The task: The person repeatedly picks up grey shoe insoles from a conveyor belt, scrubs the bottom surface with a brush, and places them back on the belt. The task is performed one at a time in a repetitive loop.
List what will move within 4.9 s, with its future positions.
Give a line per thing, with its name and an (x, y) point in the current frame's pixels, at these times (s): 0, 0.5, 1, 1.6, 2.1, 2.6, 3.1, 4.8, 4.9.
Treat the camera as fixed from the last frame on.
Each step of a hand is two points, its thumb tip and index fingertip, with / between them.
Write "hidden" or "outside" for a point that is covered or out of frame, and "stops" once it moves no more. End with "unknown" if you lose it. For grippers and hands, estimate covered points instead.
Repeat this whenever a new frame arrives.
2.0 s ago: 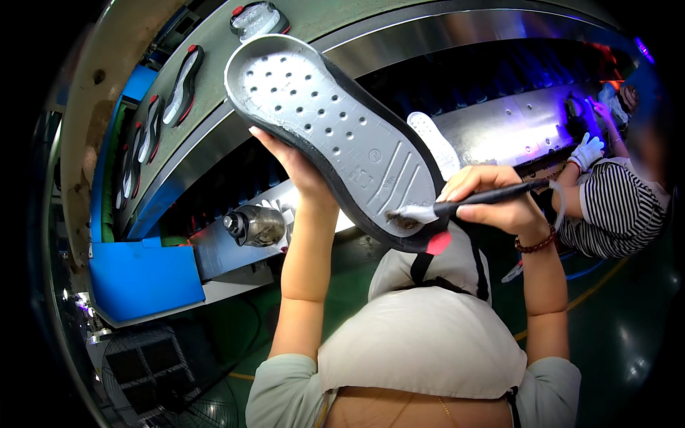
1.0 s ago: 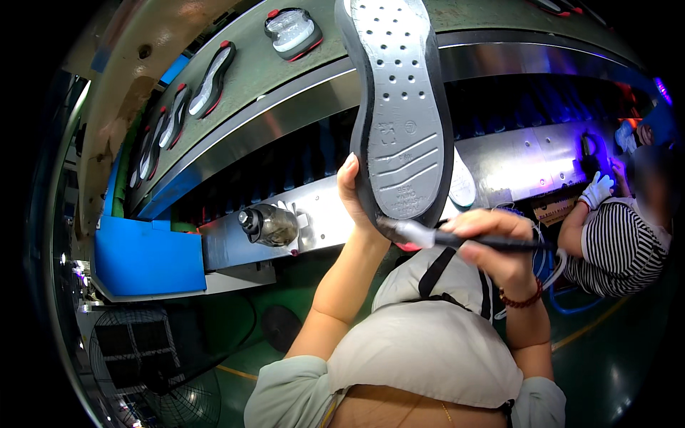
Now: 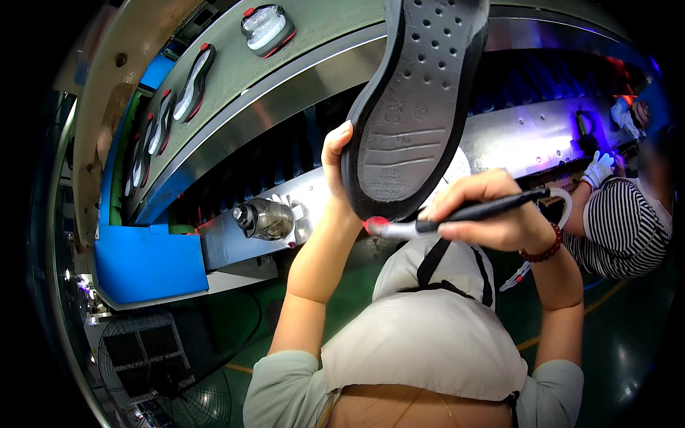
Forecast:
black-handled brush: (455, 217) (475, 220) (501, 223) (479, 179) (451, 157) (471, 133) (475, 201) (486, 230) (495, 249)
grey sole with black rim and red tab: (417, 107) (447, 184) (431, 199) (419, 178) (438, 178) (432, 180) (418, 170) (457, 131) (464, 136)
left hand: (336, 130)/(382, 106) (406, 170)/(426, 171) (376, 186)/(395, 182) (370, 146)/(426, 143) (387, 151)/(428, 146) (379, 151)/(429, 140) (355, 148)/(403, 126) (385, 170)/(423, 155) (392, 167)/(426, 157)
right hand: (447, 233)/(436, 220) (465, 239)/(455, 231) (496, 240)/(486, 234) (471, 185)/(466, 172) (434, 156)/(435, 144) (456, 136)/(451, 125) (460, 216)/(453, 205) (483, 241)/(479, 227) (494, 261)/(487, 247)

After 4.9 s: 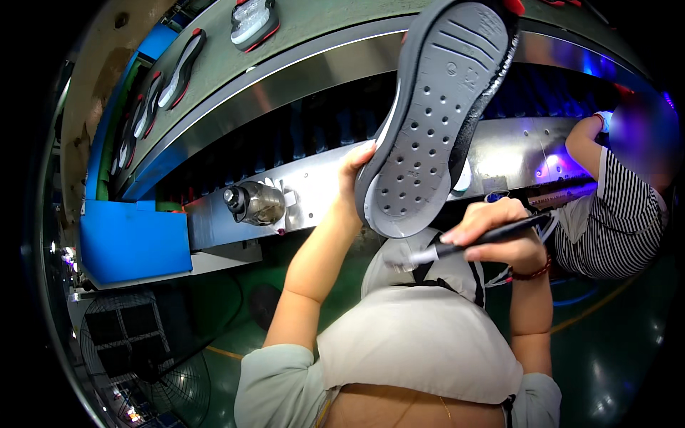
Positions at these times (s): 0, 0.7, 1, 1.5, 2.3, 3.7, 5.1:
black-handled brush: (469, 242) (513, 222) (518, 215) (520, 198) (507, 165) (518, 188) (540, 166)
grey sole with black rim and red tab: (439, 116) (451, 194) (440, 191) (431, 179) (426, 160) outside outside
grey sole with black rim and red tab: outside outside outside outside outside outside (424, 90)
left hand: (358, 145)/(397, 137) (432, 165)/(441, 177) (413, 155)/(422, 171) (365, 155)/(377, 158) (367, 149)/(393, 149) (326, 10)/(273, 10) (398, 148)/(413, 122)
right hand: (467, 256)/(459, 239) (499, 240)/(488, 231) (509, 235)/(499, 225) (512, 214)/(505, 200) (497, 181)/(487, 161) (522, 187)/(519, 180) (543, 170)/(540, 156)

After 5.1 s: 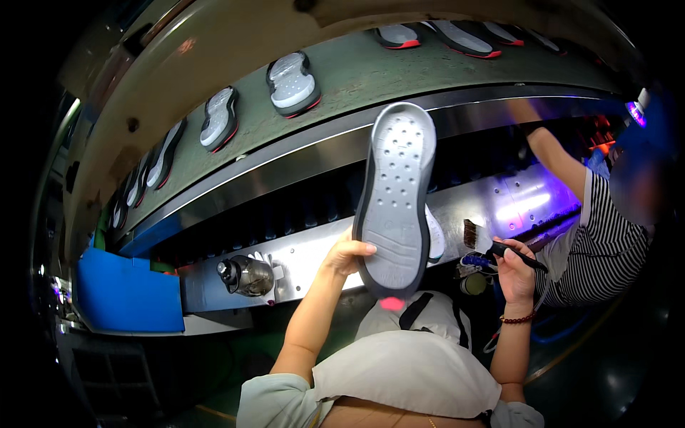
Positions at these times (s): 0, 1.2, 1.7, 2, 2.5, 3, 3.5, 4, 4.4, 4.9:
black-handled brush: (505, 250) (425, 298) (432, 249) (428, 271) (443, 281) (462, 264) (453, 267) (445, 263) (441, 261) (439, 261)
grey sole with black rim and red tab: (394, 203) (367, 236) (389, 241) (369, 227) (359, 207) (356, 203) (380, 204) (375, 190) (380, 177) (381, 170)
left hand: (372, 250)/(386, 220) (317, 222)/(363, 209) (328, 215)/(376, 198) (306, 209)/(358, 187) (290, 189)/(337, 164) (292, 176)/(337, 159) (347, 195)/(366, 182) (283, 189)/(352, 161) (347, 188)/(367, 181) (333, 177)/(372, 169)
right hand: (507, 254)/(505, 241) (413, 301)/(409, 293) (415, 258)/(407, 249) (421, 284)/(413, 272) (434, 293)/(428, 280) (463, 272)/(456, 259) (457, 268)/(450, 256) (451, 265)/(444, 251) (441, 265)/(437, 250) (441, 269)/(437, 252)

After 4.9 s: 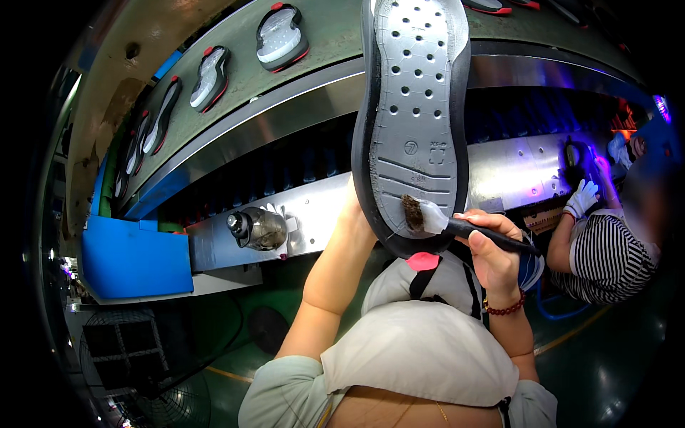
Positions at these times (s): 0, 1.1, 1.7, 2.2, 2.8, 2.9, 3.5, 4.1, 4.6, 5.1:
black-handled brush: (471, 230) (461, 230) (466, 224) (475, 222) (494, 239) (501, 230) (509, 215) (484, 189) (466, 187) (497, 171)
grey sole with black rim and red tab: (413, 126) (416, 116) (415, 111) (424, 113) (471, 180) (466, 188) (443, 206) (433, 200) (445, 203) (451, 198)
left hand: (360, 131)/(404, 124) (330, 165)/(393, 129) (333, 143)/(384, 114) (345, 134)/(385, 107) (430, 154)/(450, 150) (435, 162)/(451, 164) (400, 188)/(418, 183) (392, 166)/(437, 167) (405, 165)/(448, 170) (407, 162)/(460, 165)
right hand: (472, 239)/(470, 220) (449, 239)/(455, 224) (459, 232)/(464, 215) (470, 232)/(468, 220) (484, 248)/(477, 242) (489, 245)/(482, 240) (502, 231)/(492, 223) (476, 192)/(473, 181) (456, 184)/(458, 176) (484, 172)/(481, 162)

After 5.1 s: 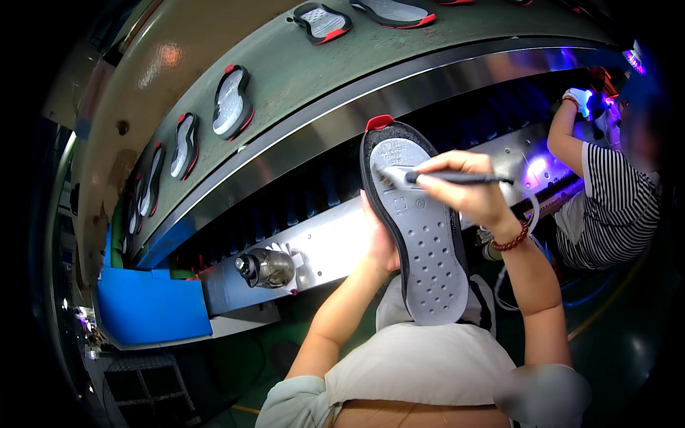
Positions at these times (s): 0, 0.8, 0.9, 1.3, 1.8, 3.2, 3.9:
black-handled brush: (441, 178) (467, 231) (462, 213) (473, 242) (485, 213) (508, 216) (508, 189)
grey sole with black rim and red tab: (413, 219) (365, 184) (362, 180) (350, 171) (361, 159) (433, 208) (412, 203)
left hand: (356, 192)/(418, 181) (302, 188)/(357, 140) (295, 184)/(355, 128) (281, 187)/(335, 119) (285, 161)/(320, 119) (396, 190)/(415, 197) (344, 198)/(372, 199)
right hand: (425, 183)/(420, 173) (453, 250)/(448, 237) (451, 231)/(446, 217) (461, 258)/(454, 247) (488, 224)/(479, 211) (505, 235)/(492, 230) (507, 204)/(495, 196)

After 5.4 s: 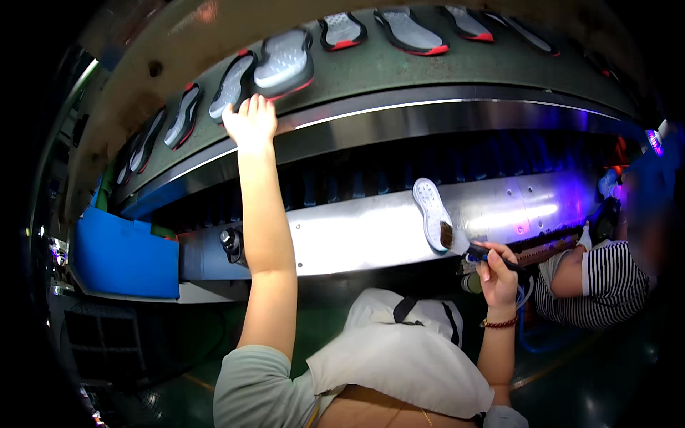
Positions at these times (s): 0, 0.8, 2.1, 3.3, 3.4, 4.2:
black-handled brush: (482, 251) (488, 260) (495, 241) (416, 244) (425, 285) (448, 257)
grey sole with black rim and red tab: (284, 64) (316, 55) (299, 59) stops
grey sole with black rim and red tab: (341, 30) (341, 30) (383, 125) (392, 221) (375, 217) (380, 209)
left hand: (228, 101)/(248, 99) (339, 60)/(314, 25) (334, 174)/(350, 158) (346, 196)/(391, 184) (326, 195)/(371, 178) (313, 191)/(388, 160)
right hand: (493, 254)/(486, 245) (495, 261)/(492, 256) (494, 241)/(490, 232) (405, 240)/(405, 232) (414, 283)/(412, 275) (432, 269)/(426, 255)

